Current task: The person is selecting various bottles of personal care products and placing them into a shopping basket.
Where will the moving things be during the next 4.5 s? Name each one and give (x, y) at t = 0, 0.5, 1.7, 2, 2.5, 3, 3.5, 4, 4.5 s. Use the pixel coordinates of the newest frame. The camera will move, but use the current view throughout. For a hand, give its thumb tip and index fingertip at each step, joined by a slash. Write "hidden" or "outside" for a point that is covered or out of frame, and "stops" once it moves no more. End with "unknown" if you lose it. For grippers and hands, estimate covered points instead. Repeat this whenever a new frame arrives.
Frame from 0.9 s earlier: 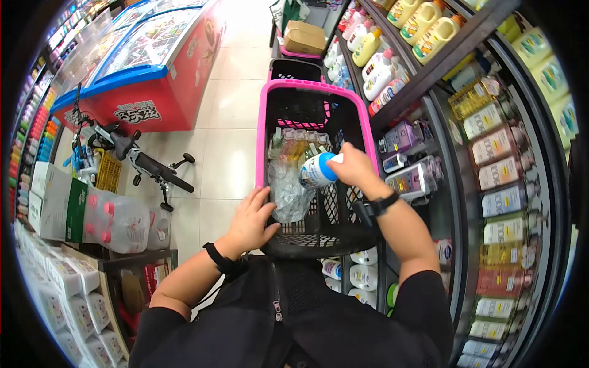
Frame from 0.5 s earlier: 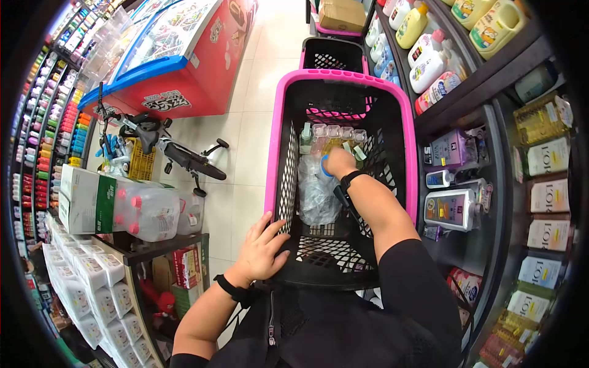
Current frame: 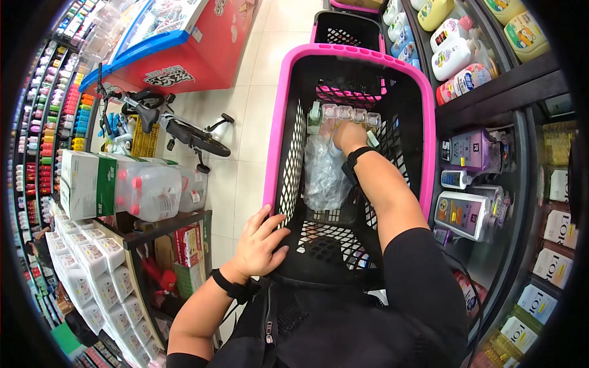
left hand: (284, 249)/(287, 233) (284, 248)/(288, 233) (324, 332)/(334, 327) outside outside outside outside outside (230, 362)/(253, 352)
right hand: (338, 132)/(343, 133) (341, 135)/(350, 131) outside outside outside outside outside outside outside

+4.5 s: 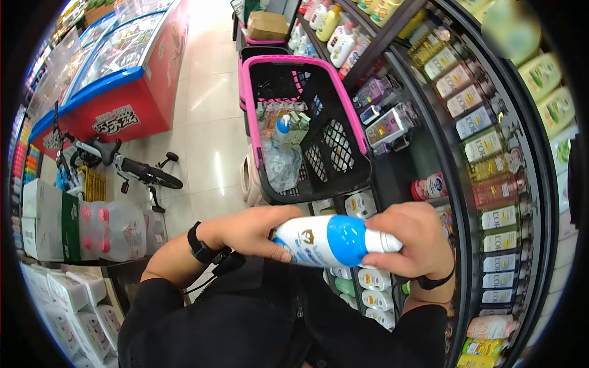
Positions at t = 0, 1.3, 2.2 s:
blue and white pump bottle: (327, 241) (267, 124) (283, 121)
left hand: (291, 259)/(306, 221) (281, 170)/(278, 159) (283, 171)/(283, 162)
right hand: (366, 262)/(372, 226) (268, 122)/(269, 120) (299, 120)/(298, 118)

